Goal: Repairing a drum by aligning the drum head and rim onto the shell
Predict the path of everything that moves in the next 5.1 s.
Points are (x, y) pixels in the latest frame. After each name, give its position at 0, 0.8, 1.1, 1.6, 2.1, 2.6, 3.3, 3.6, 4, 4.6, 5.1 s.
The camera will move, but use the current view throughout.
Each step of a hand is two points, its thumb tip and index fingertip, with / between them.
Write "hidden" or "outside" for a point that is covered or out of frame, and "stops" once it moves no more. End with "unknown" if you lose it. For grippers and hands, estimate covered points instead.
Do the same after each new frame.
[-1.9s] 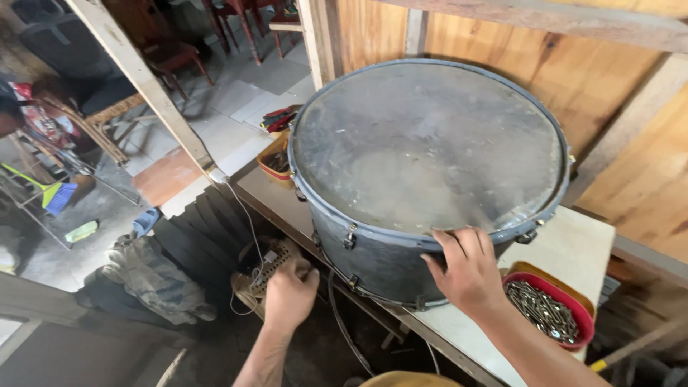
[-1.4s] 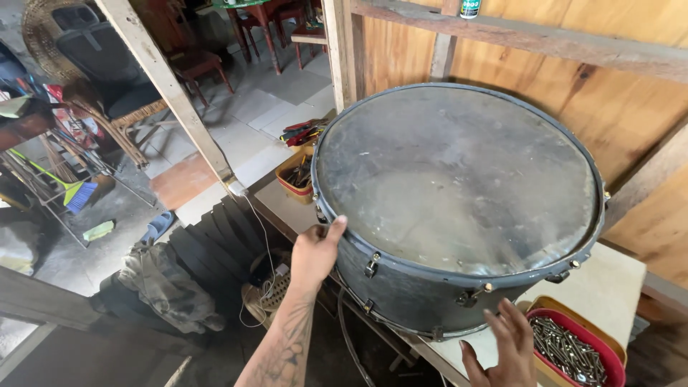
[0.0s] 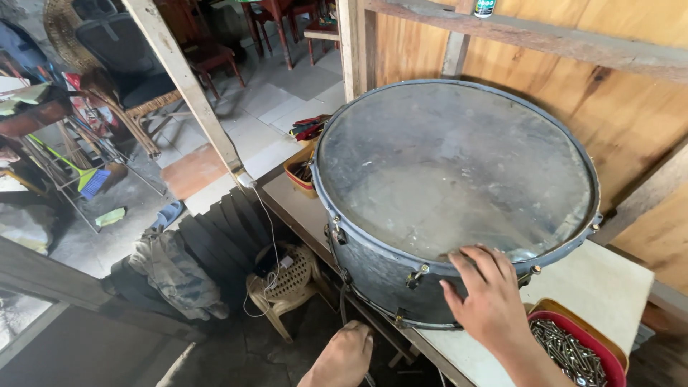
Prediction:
small metal open-end wrench: hidden (320, 289) (361, 302) (434, 312) (359, 270) (326, 230) (327, 236) (323, 254) (318, 226) (317, 239) (316, 248)
left hand: (372, 338)/(369, 345) (328, 314)/(332, 295) (363, 301)/(377, 309) (435, 291)/(433, 305) (372, 272)/(374, 262) (339, 232)/(335, 241) (331, 229)/(331, 249) (334, 227)/(335, 239) (321, 236)/(324, 227) (312, 210)/(322, 200) (317, 235)/(320, 236)
right hand: (444, 282)/(452, 256) (458, 277)/(457, 256) (439, 283)/(456, 256) (457, 288)/(463, 263) (464, 287)/(462, 265) (461, 286)/(463, 265) stops

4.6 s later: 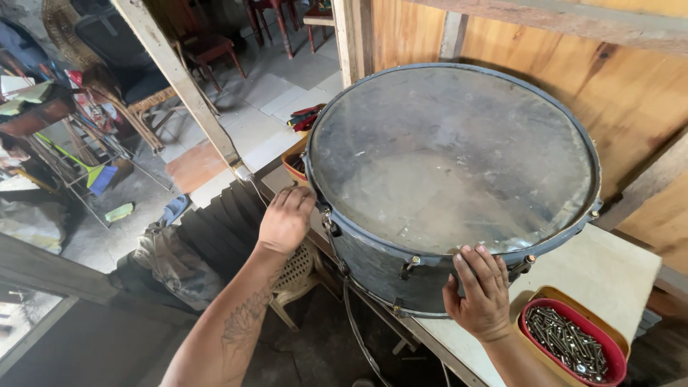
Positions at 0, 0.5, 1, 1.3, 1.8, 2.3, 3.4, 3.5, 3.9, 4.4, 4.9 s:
small metal open-end wrench: (309, 233) (309, 243) (339, 249) (339, 245) (340, 247) (338, 249) (298, 206) (293, 201) (324, 251) (322, 251) hidden
left hand: (304, 204)/(314, 194) (308, 230)/(313, 230) (337, 230)/(339, 234) (342, 225)/(339, 231) (344, 226)/(338, 233) (336, 226)/(331, 234) (290, 193)/(303, 187) (297, 207)/(299, 202) (327, 238)/(330, 243) (330, 236)/(329, 239) (303, 201)/(316, 199)

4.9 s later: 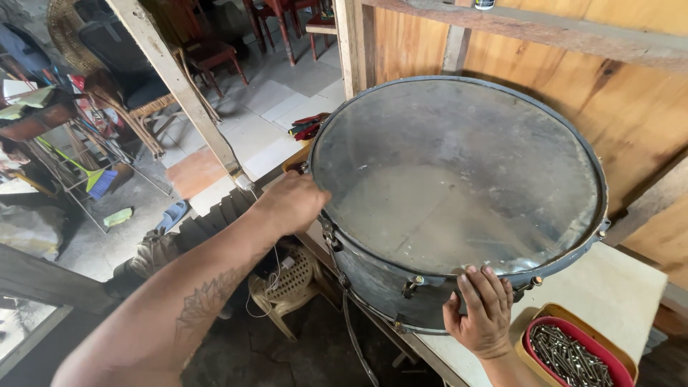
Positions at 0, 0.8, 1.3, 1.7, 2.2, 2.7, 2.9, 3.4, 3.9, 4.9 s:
small metal open-end wrench: hidden hidden (330, 271) (331, 265) (319, 241) (309, 219) (295, 226) (338, 266) (345, 262) hidden
left hand: (306, 214)/(319, 212) (315, 210)/(316, 210) (330, 249)/(334, 250) (340, 247)/(337, 250) (307, 210)/(327, 197) (302, 217)/(308, 214) (292, 234)/(295, 212) (336, 246)/(341, 254) (342, 237)/(344, 246) (309, 258)/(309, 236)

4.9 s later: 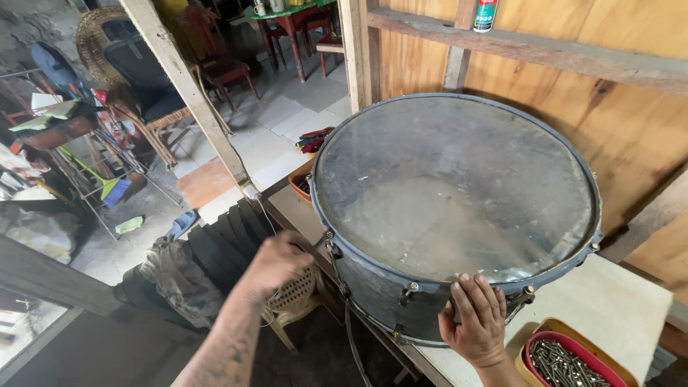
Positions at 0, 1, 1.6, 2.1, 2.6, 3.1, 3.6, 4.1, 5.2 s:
dark drum with clear head and blue-gray rim: (455, 206) (446, 207) (436, 205) (437, 206) (439, 205) (440, 205) (443, 203) (445, 206) (438, 205)
small metal open-end wrench: hidden (281, 207) (269, 197) (283, 184) (286, 187) (293, 189) (291, 201) (293, 200) (303, 187)
left hand: (307, 264)/(308, 243) (291, 210)/(288, 206) (274, 189)/(276, 195) (272, 179)/(272, 187) (280, 187)/(279, 195) (302, 191)/(305, 195) (297, 186)/(300, 191) (296, 190)/(300, 193) (308, 195)/(317, 191)
right hand: (449, 304)/(454, 285) (452, 306)/(460, 285) (452, 301)/(464, 281) (452, 304)/(464, 285) (456, 306)/(469, 285) (455, 307)/(467, 288) (453, 306)/(468, 285) (454, 308)/(469, 288) (454, 304)/(464, 285)

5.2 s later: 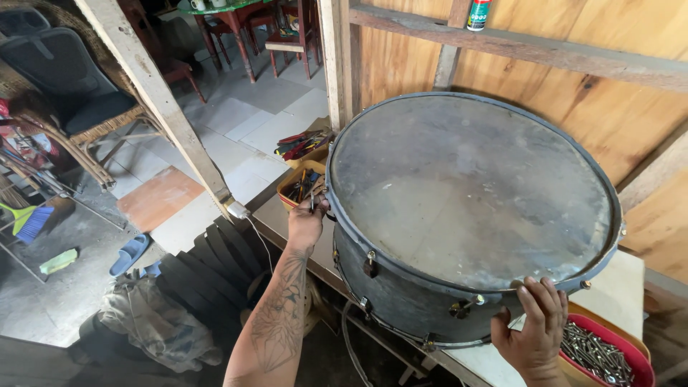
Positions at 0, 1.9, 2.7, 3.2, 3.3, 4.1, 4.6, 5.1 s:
dark drum with clear head and blue-gray rim: (471, 209) (491, 211) (504, 215) (501, 217) (500, 218) (491, 217) (488, 214) (489, 211)
small metal open-end wrench: (313, 202) (442, 300) (443, 319) (397, 245) (397, 242) hidden hidden hidden
left hand: (319, 209)/(329, 204) (441, 301)/(445, 278) (469, 305)/(451, 293) (408, 245)/(387, 235) (409, 241)/(386, 242) (462, 300)/(458, 279) (461, 279)/(459, 290) (459, 283)/(460, 287)

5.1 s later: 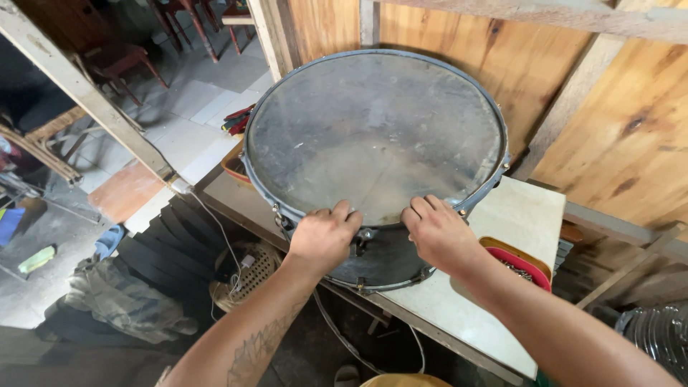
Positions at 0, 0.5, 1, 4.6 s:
dark drum with clear head and blue-gray rim: (375, 157) (369, 159) (366, 155) (378, 175)
left hand: (346, 224)/(348, 228) (280, 189)/(260, 196) (279, 191)/(264, 210) unknown
right hand: (407, 238)/(409, 217) (440, 222)/(475, 206) (451, 199)/(454, 201) (472, 350)/(495, 321)

